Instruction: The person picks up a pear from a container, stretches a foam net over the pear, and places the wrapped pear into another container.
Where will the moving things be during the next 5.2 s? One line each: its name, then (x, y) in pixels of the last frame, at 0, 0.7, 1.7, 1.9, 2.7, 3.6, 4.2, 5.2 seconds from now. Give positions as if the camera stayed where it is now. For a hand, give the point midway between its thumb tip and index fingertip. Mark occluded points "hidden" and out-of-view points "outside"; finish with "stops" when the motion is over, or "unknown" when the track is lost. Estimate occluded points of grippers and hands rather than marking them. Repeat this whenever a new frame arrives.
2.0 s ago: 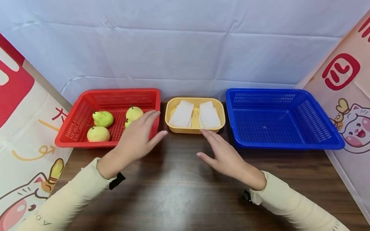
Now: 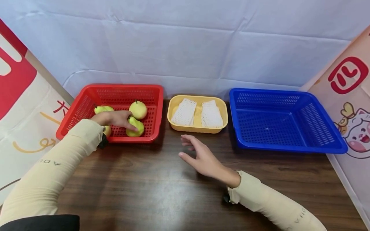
green pear: (135, 128) (136, 126) (132, 125) (138, 131) (155, 148) (160, 154) (177, 156) (194, 157)
left hand: (141, 124) (142, 124) (134, 124) (138, 130) (153, 146) (158, 153) (176, 156) (194, 156)
right hand: (184, 144) (178, 140) (171, 131) (166, 130) (157, 139) (161, 150) (179, 152) (198, 155)

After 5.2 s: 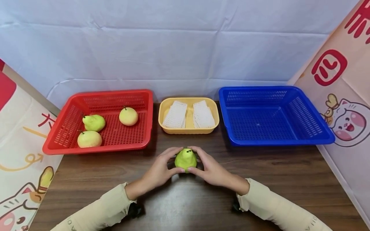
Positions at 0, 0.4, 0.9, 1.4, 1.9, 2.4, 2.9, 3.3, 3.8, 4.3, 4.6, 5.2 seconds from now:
green pear: (186, 160) (189, 161) (191, 161) (192, 160) stops
left hand: (188, 159) (191, 160) (193, 159) (195, 158) (196, 157) (197, 157) (196, 157) (188, 141) (178, 115) (176, 103) (175, 108) (177, 114)
right hand: (192, 158) (195, 159) (196, 160) (198, 157) stops

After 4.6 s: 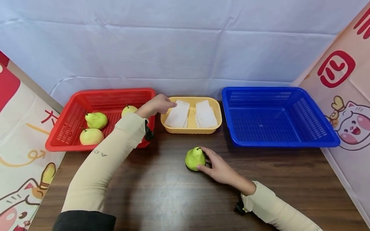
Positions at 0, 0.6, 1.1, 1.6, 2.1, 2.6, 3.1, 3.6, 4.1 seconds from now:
white foam net sleeve: (177, 114) (180, 114) (180, 113) (179, 108) (178, 103) (182, 103) (198, 111) (204, 123) (208, 135)
left hand: (178, 108) (180, 114) (178, 113) (178, 107) (176, 104) (181, 105) (194, 116) (201, 132) (208, 147)

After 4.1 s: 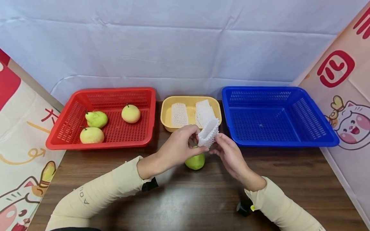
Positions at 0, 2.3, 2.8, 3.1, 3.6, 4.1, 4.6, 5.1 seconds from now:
white foam net sleeve: (209, 133) (206, 151) (216, 153) (214, 147) (207, 146) (203, 150) (197, 151) (196, 154)
left hand: (208, 146) (208, 142) (206, 143) (202, 136) (201, 136) (199, 138) (192, 140) (191, 144)

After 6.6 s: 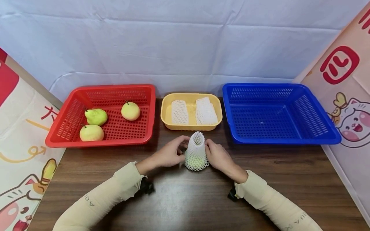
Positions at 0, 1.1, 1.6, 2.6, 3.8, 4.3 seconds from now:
green pear: (197, 158) (195, 158) (195, 158) (196, 159) (195, 148) (196, 145)
white foam net sleeve: (197, 153) (196, 154) (195, 155) (196, 157) (195, 145) (196, 143)
left hand: (193, 148) (198, 156) (198, 157) (199, 159) (198, 150) (197, 140)
right hand: (209, 146) (203, 154) (204, 156) (202, 157) (202, 148) (204, 142)

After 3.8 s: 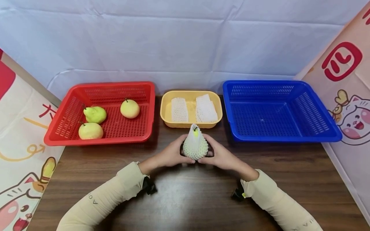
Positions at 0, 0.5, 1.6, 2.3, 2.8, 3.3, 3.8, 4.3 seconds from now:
green pear: (195, 146) (196, 143) (196, 143) (202, 143) (219, 130) (239, 114) (254, 95) (253, 98)
white foam net sleeve: (195, 143) (196, 141) (196, 142) (202, 142) (219, 128) (239, 113) (254, 93) (252, 97)
left hand: (198, 147) (197, 138) (198, 143) (202, 143) (204, 131) (219, 127) (230, 125) (236, 128)
right hand: (202, 146) (204, 140) (203, 141) (208, 140) (226, 126) (245, 109) (260, 90) (257, 96)

